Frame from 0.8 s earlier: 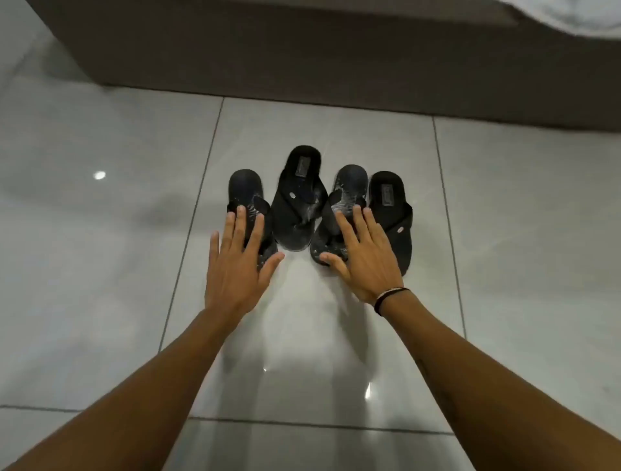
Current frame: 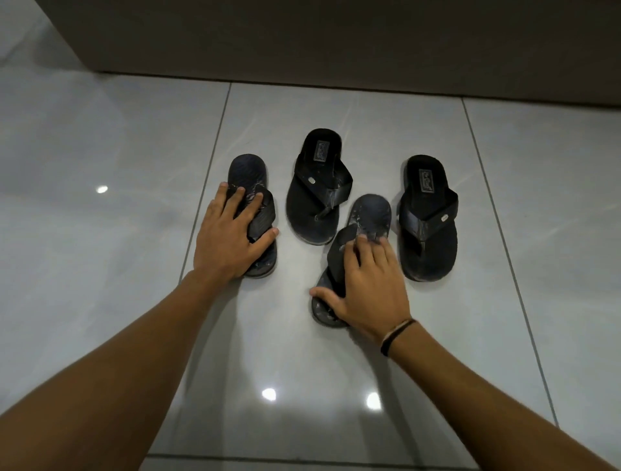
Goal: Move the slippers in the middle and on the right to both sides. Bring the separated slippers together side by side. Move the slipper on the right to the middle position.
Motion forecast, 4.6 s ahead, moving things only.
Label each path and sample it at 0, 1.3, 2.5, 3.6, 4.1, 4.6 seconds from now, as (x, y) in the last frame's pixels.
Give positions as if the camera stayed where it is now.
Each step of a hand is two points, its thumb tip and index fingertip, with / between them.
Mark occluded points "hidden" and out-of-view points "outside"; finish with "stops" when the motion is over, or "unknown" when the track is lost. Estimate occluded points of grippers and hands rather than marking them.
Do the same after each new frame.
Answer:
dark gray patterned flip-flop: (250, 216) (213, 250) stops
black flip-flop with heel label: (318, 187) (318, 187) (336, 131) (421, 245) (420, 252) (414, 250)
dark gray patterned flip-flop: (351, 260) (274, 241) (305, 261) stops
black flip-flop with heel label: (428, 218) (428, 218) (423, 221) (489, 261) (492, 259) (500, 255)
left hand: (273, 229)/(255, 195) (231, 265)/(224, 224) (353, 171)/(354, 139) (442, 286)/(444, 244) (453, 293)/(448, 249) (381, 271)/(373, 186)
right hand: (313, 288)/(354, 252) (255, 286)/(271, 222) (409, 257)/(427, 203) (483, 309)/(481, 247) (489, 308)/(482, 243) (398, 257)/(408, 189)

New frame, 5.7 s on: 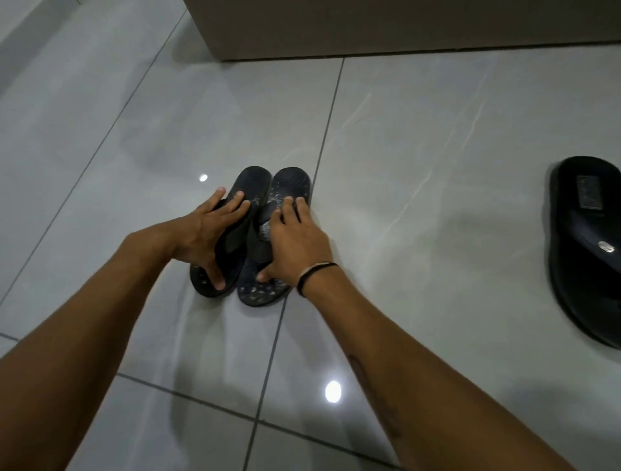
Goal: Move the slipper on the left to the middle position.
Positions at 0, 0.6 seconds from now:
dark gray patterned flip-flop: (231, 231) (215, 229)
dark gray patterned flip-flop: (275, 237) (253, 237)
left hand: (223, 290)/(244, 198) (214, 286)/(231, 195)
right hand: (253, 281)/(278, 205) (239, 280)/(262, 204)

